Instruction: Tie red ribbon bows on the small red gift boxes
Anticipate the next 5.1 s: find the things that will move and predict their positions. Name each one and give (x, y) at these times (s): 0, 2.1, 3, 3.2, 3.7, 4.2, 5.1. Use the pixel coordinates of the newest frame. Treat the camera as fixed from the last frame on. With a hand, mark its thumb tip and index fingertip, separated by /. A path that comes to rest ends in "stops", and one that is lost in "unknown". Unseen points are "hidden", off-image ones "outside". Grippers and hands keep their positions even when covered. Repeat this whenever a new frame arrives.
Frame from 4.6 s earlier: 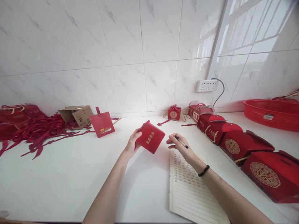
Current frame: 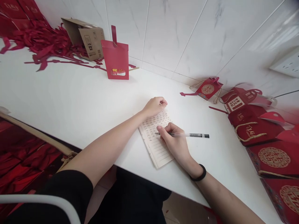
red gift box with window and strap: (116, 60) (116, 60) (116, 64) (116, 71) (119, 150) (132, 160) (131, 159)
clear pen with black cap: (183, 134) hidden (183, 133) (185, 133) (190, 138) (156, 147) (155, 147)
left hand: (164, 105)/(167, 107) (141, 96)/(140, 88) (107, 55)/(108, 53) (106, 66)/(106, 68) (113, 118)/(115, 119) (129, 122)/(136, 118) (134, 119)/(136, 109)

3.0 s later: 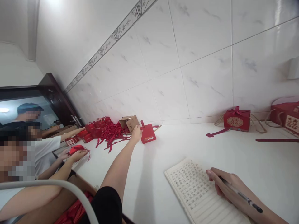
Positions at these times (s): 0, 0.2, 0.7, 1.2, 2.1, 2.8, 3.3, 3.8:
red gift box with window and strap: (148, 133) (149, 140) (161, 214) outside outside outside outside outside
clear pen with black cap: (236, 192) (238, 190) (236, 198) (191, 210) (191, 211) (200, 214) (196, 209) (198, 211)
left hand: (142, 130)/(143, 129) (143, 138)/(144, 139) (154, 182)/(155, 183) (164, 184)/(167, 180) (166, 181)/(165, 172) (166, 179)/(166, 178) (166, 178)/(165, 177) (162, 179)/(161, 170)
right hand: (207, 170)/(215, 188) (209, 170)/(213, 186) (206, 164)/(203, 170) (176, 183)/(173, 182) (175, 181)/(176, 177) (175, 181)/(175, 181) (174, 179)/(175, 182) (176, 180)/(172, 179)

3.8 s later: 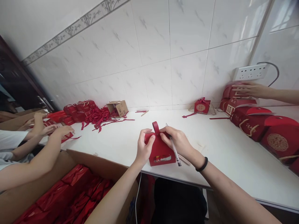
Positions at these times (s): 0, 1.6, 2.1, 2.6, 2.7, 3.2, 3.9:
red gift box with window and strap: (161, 150) (81, 213) outside outside hidden hidden hidden
clear pen with black cap: (173, 146) hidden hidden (194, 152) (191, 152) (193, 135) (193, 137)
lined notebook with handwriting: (189, 151) (189, 151) (189, 151) (189, 151) (189, 151) (178, 147) (180, 153)
left hand: (152, 136)/(152, 132) (54, 222)/outside outside outside outside (165, 137)/(164, 135) (174, 132)/(174, 131)

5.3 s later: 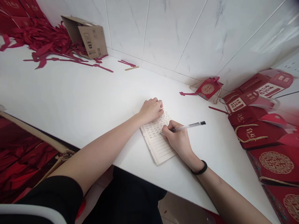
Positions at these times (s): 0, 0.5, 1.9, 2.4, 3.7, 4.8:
red gift box with ribbon bow: hidden (73, 68) (131, 72) (230, 105) (214, 103) (205, 99)
clear pen with black cap: (185, 127) (197, 126) (198, 119) (223, 120) (211, 124) (211, 129)
left hand: (161, 110)/(161, 109) (161, 110)/(161, 109) (130, 80)/(120, 60) (186, 115)/(189, 87) (185, 102)/(185, 91) (180, 101)/(179, 102)
right hand: (166, 128)/(173, 133) (175, 123)/(184, 130) (182, 109)/(181, 117) (220, 101)/(205, 107) (202, 106)/(196, 113) (193, 119)/(193, 126)

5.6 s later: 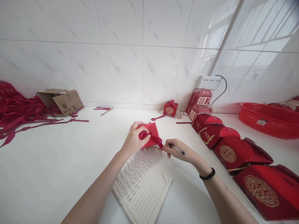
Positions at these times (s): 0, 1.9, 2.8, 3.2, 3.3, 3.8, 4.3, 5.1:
red gift box with ribbon bow: (150, 135) (155, 134) (160, 136) (160, 134) (159, 134) stops
clear pen with black cap: (176, 149) (170, 149) (178, 159) stops
left hand: (148, 136)/(148, 135) (155, 130)/(154, 130) (159, 135)/(160, 136) (155, 131)/(158, 134) (155, 131)/(158, 134) (152, 132)/(158, 134) (156, 136)/(157, 135) (156, 136)/(157, 135)
right hand: (164, 148)/(168, 154) (167, 149)/(168, 147) (151, 154)/(158, 166) (149, 143)/(149, 155) (150, 142)/(148, 155) (151, 152)/(149, 160) (152, 155)/(150, 164) (145, 164)/(146, 175)

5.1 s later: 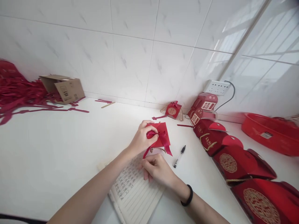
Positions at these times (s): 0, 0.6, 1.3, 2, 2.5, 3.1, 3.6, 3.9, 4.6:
left hand: (156, 135)/(157, 135) (158, 137)/(159, 137) (159, 139)/(160, 139) (159, 140)/(160, 140) (160, 140)/(161, 141) (159, 139)/(160, 139) (160, 136)/(159, 136) (159, 138)/(160, 138) (160, 140)/(160, 140)
right hand: (142, 163)/(141, 174) (177, 130)/(174, 143) (168, 134)/(170, 139) (171, 140)/(170, 139) (170, 140)/(171, 140) (165, 138)/(166, 135) (169, 137)/(165, 132) (171, 138)/(168, 135) (169, 137)/(169, 136)

